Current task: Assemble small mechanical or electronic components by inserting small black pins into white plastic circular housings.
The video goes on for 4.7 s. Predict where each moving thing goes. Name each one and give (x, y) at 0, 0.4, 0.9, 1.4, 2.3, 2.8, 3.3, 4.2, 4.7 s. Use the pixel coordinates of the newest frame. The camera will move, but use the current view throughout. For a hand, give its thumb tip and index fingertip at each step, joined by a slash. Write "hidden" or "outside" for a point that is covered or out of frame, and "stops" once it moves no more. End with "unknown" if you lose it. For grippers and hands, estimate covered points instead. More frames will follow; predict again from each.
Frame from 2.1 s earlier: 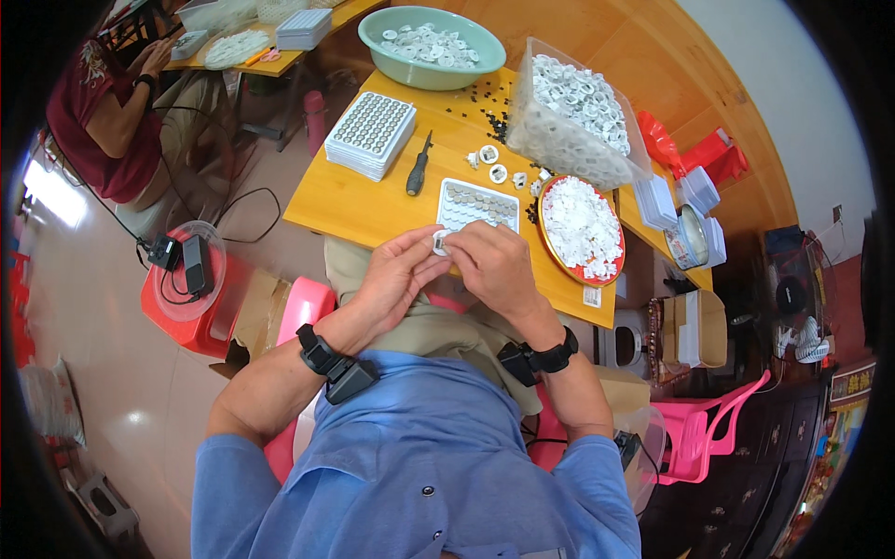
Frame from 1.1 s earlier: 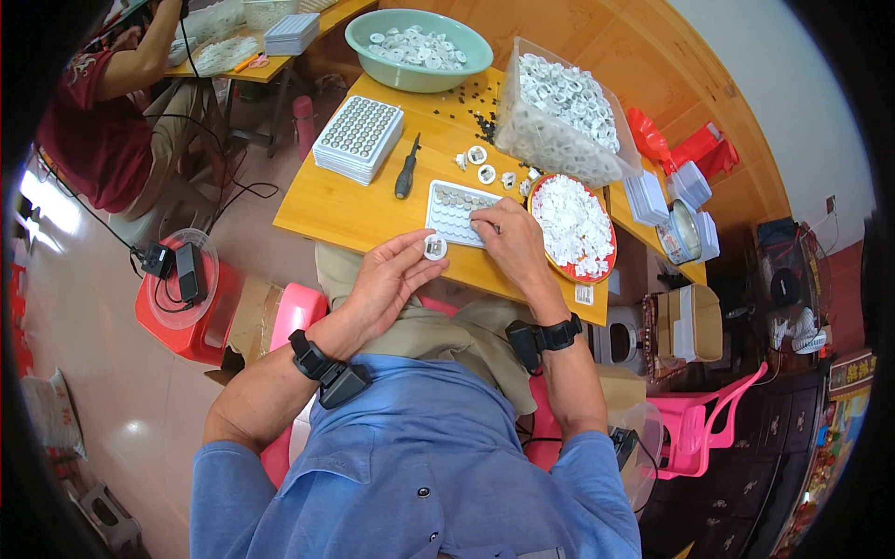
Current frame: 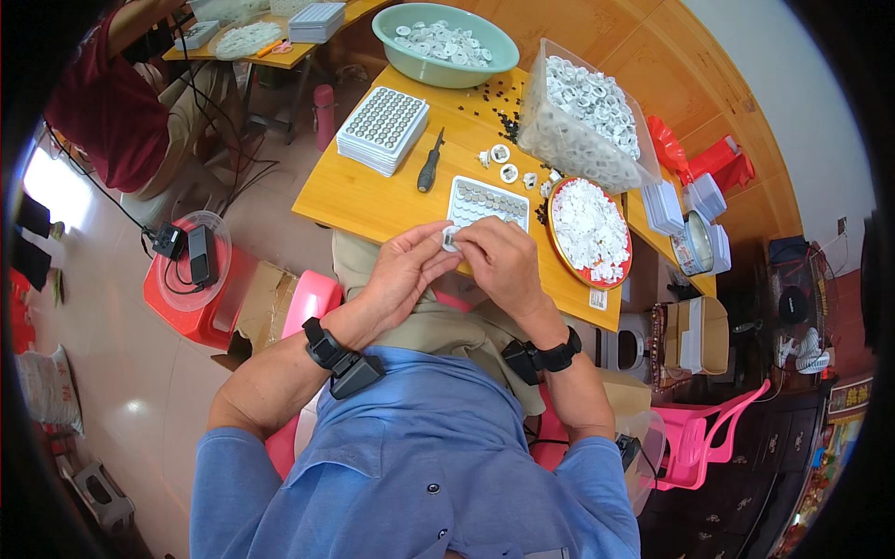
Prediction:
small white plastic cover: hidden hidden hidden hidden hidden (468, 239) (454, 238) (451, 246) hidden
left hand: (438, 234)/(454, 227) (439, 235)/(451, 227) (443, 238)/(455, 233) (454, 250)/(454, 240) (430, 234)/(445, 230) (439, 235)/(457, 228) (441, 234)/(457, 228) (448, 242)/(453, 235) (442, 232)/(459, 227)
right hand: (464, 244)/(466, 240) (463, 243)/(463, 241) (463, 239)/(466, 237) (580, 195)/(580, 194) (578, 218)/(575, 210) (477, 237)/(474, 231) (467, 243)/(466, 235) (461, 245)/(459, 241) (471, 242)/(469, 228)

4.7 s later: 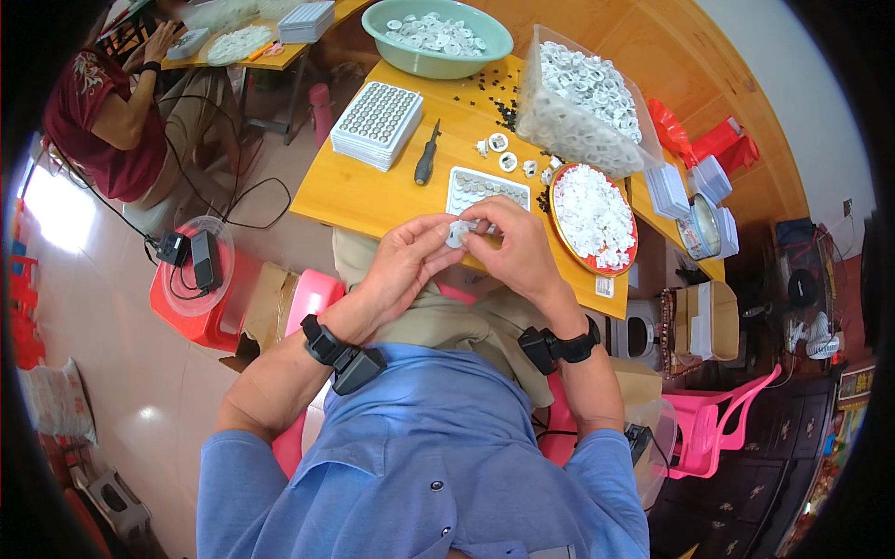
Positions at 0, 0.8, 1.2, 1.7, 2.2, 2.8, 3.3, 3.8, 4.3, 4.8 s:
white round plastic housing: (508, 161) (508, 161) (508, 161) (508, 161) (508, 161) (508, 161) (508, 161) (482, 223) (460, 240) (457, 235)
left hand: (442, 224)/(458, 219) (446, 233)/(456, 222) (442, 223)/(445, 204) (437, 233)/(439, 219) (438, 225)/(443, 216) (436, 234)/(452, 235) (441, 230)/(454, 234) (440, 227)/(457, 218) stops
right hand: (471, 234)/(469, 220) (463, 244)/(463, 228) (457, 242)/(461, 221) (451, 248)/(456, 230) (458, 237)/(459, 222) (524, 122)/(522, 119) (523, 159)/(521, 157) (496, 211)/(493, 210) (521, 202)/(520, 199) (512, 208)/(512, 206)

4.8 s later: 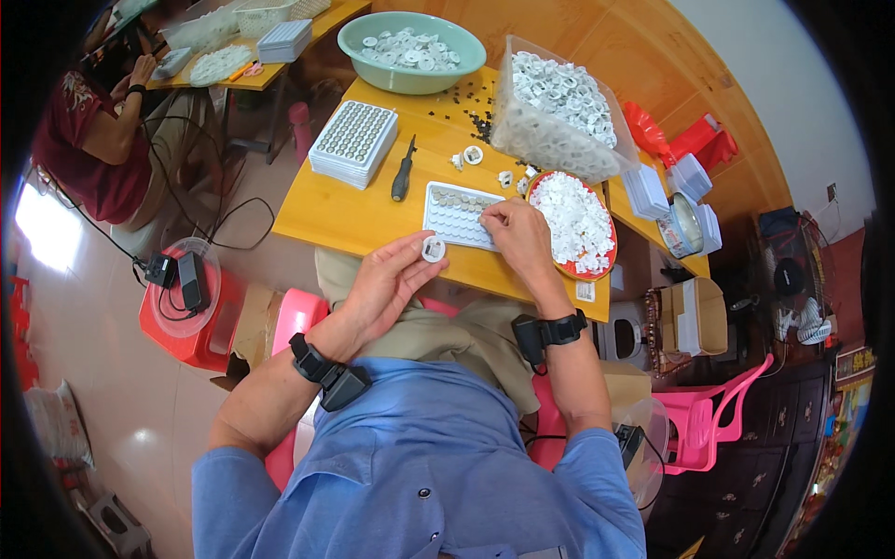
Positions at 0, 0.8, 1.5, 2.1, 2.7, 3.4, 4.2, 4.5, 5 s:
left hand: (415, 241)/(434, 236) (415, 243)/(434, 233) (409, 239)/(429, 233) (412, 241)/(431, 235) (415, 241)/(433, 234) (416, 247)/(431, 242) (431, 261)/(434, 254) (419, 249)/(430, 244) (414, 246)/(429, 241)
right hand: (489, 219)/(490, 217) (445, 250)/(446, 246) (474, 227)/(475, 222) (493, 226)/(493, 222) (445, 252)/(444, 247) (440, 253)/(443, 249) (570, 223)/(572, 219) (557, 252)/(558, 240) (564, 229)/(560, 222)

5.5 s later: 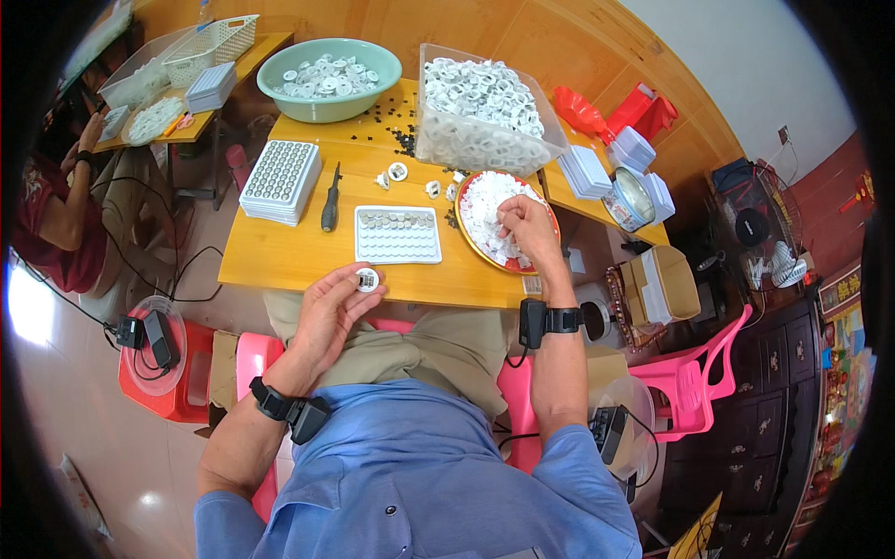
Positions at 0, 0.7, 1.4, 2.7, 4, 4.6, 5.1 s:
white round plastic housing: (366, 279) (368, 280) (375, 277) (371, 282) (367, 281) (364, 271) (361, 262)
small white plastic cover: hidden (487, 213) (424, 236) (372, 281) hidden hidden hidden
left hand: (353, 274)/(369, 265) (357, 276)/(372, 267) (358, 274)/(377, 264) (368, 279)/(370, 268) (364, 278)/(371, 266) (359, 275)/(360, 259) (364, 269)/(359, 250)
right hand: (503, 218)/(496, 213) (491, 217)/(484, 209) (431, 236)/(426, 232) (385, 278)/(382, 271) (382, 285)/(376, 269) stops

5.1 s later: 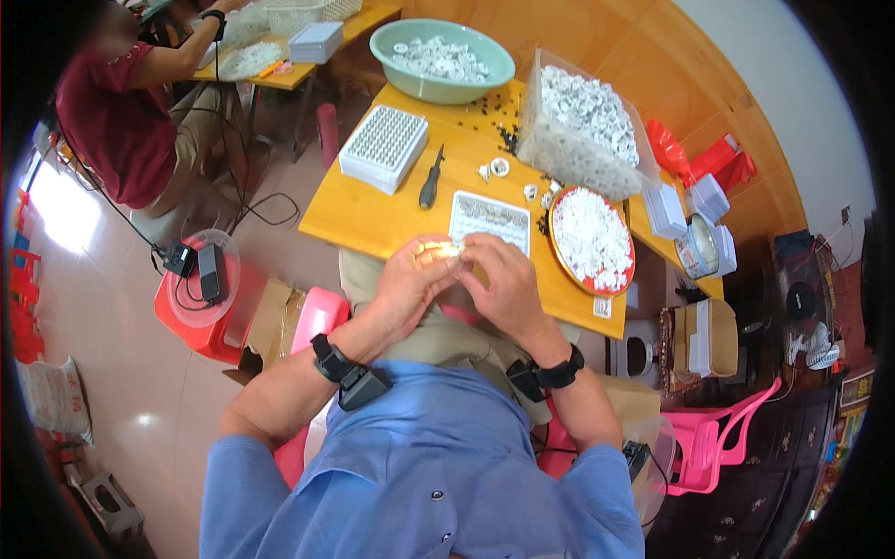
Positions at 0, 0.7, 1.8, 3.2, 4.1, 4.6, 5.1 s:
white round plastic housing: (450, 250) (466, 284) hidden hidden hidden hidden hidden
white round plastic housing: (530, 191) (530, 191) (531, 213) (484, 227) (466, 252) (494, 274) (502, 306)
left hand: (452, 257)/(450, 238) (455, 273)/(461, 260) (435, 288)/(442, 284) (465, 220)/(475, 211) (451, 250)/(458, 239) (478, 262)/(493, 258) (493, 289)/(510, 289)
right hand: (465, 273)/(470, 256) (478, 271)/(474, 261) (543, 213)/(537, 194) (494, 230)/(493, 209) (478, 249)/(472, 236) (509, 262)/(507, 254) (526, 239)/(524, 234)

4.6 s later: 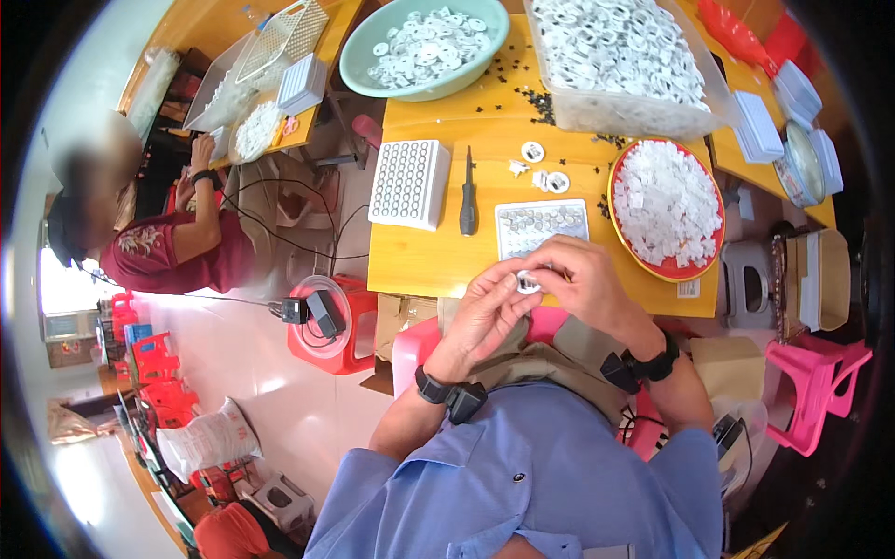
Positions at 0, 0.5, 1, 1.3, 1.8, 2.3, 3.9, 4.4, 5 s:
white round plastic housing: (527, 281) (543, 305) (531, 288) (531, 281) (529, 272) (526, 272) (513, 268) (517, 267) (522, 265)
left hand: (506, 275)/(524, 261) (529, 297)/(550, 289) (516, 283)/(535, 272) (517, 279)/(537, 264) (512, 268)/(533, 256) (511, 268)/(531, 255) (500, 260)/(519, 248) unknown
right hand: (535, 272)/(531, 265) (559, 224)/(556, 219) (554, 229)/(548, 220) (557, 231)/(559, 224) (555, 225)/(555, 218) (554, 228)/(555, 223) (534, 274)/(526, 267) (565, 223)/(560, 215) (561, 220)/(560, 212)

